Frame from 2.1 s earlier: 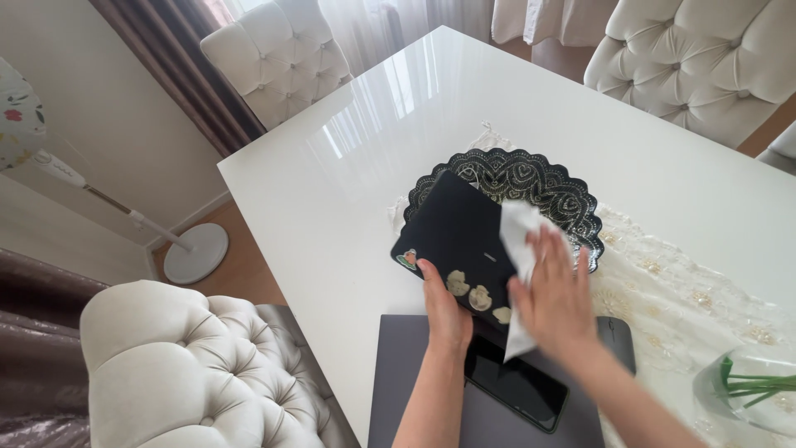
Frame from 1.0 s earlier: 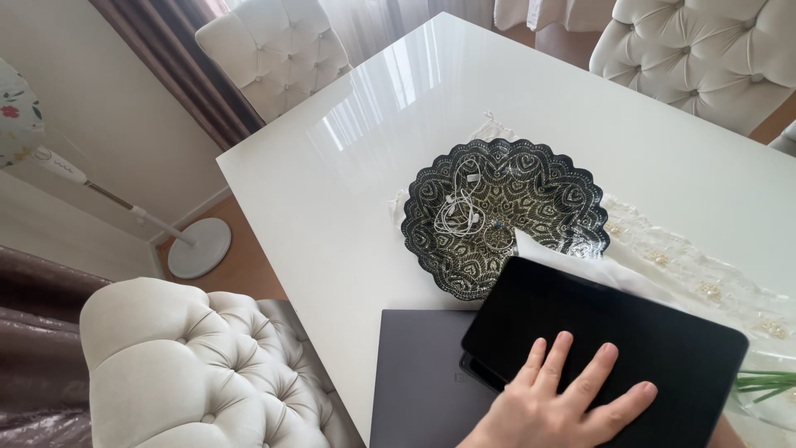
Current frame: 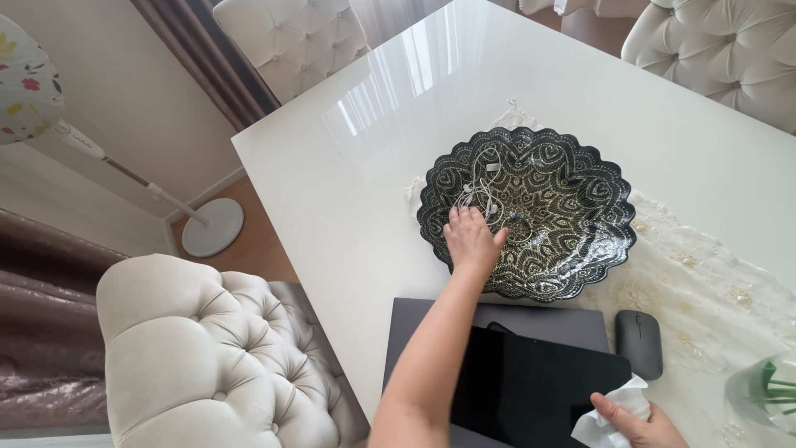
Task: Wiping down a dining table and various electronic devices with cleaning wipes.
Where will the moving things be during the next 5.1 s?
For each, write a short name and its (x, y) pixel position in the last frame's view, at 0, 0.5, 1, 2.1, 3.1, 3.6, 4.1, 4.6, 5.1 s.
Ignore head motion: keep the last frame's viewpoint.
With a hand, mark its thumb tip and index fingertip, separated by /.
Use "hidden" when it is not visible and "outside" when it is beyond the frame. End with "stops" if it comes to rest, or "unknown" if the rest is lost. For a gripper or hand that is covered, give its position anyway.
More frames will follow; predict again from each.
white cleaning wipe: (616, 413) (626, 384) (552, 240) (438, 208) (470, 236) (583, 182) (446, 162) (560, 215) (494, 289)
white wired earphones: (478, 197) (483, 207) (447, 210) (443, 228) (461, 241) (458, 237) (462, 236) (456, 235) (449, 238)
left hand: (507, 231)/(474, 209) (499, 236)/(489, 230) (427, 196)/(429, 185) (427, 222)/(415, 216) (431, 223)/(419, 216) (431, 223)/(419, 215) (432, 220)/(418, 209) (434, 223)/(419, 216) (434, 209)/(424, 205)
right hand: (602, 396)/(606, 403) (612, 377)/(628, 367) (539, 250)/(569, 206) (442, 230)/(424, 197) (476, 256)/(458, 235) (563, 197)/(586, 160) (435, 194)/(432, 159) (534, 227)/(556, 194) (491, 310)/(489, 280)

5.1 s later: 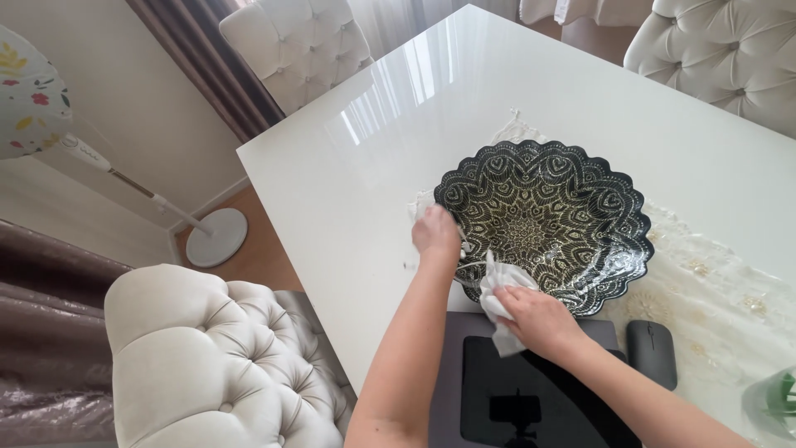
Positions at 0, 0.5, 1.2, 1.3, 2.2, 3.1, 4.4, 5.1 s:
black tablet with stickers: (545, 396) (545, 396) (545, 396) (545, 396) (545, 396) (535, 398) (523, 221) (524, 224)
white cleaning wipe: (504, 299) (526, 295) (478, 285) (468, 285) (554, 314) (599, 409) (567, 247) (549, 325)
white wired earphones: (458, 249) (546, 193) (515, 234) (515, 234) (515, 234) (515, 234) hidden hidden
black smartphone: hidden hidden hidden hidden hidden hidden (556, 374) (516, 322)
left hand: (442, 220)/(432, 216) (537, 172)/(535, 170) (426, 234)/(423, 244) (426, 235)/(432, 248) (423, 239)/(428, 251) (498, 343)/(462, 338) (482, 216)/(458, 204) (495, 262)/(501, 250)
right hand: (501, 320)/(498, 290) (517, 320)/(514, 310) (472, 316)/(472, 285) (462, 292)/(464, 271) (570, 335)/(553, 312) (597, 407)/(619, 364) (587, 268)/(589, 246) (562, 379)/(563, 304)

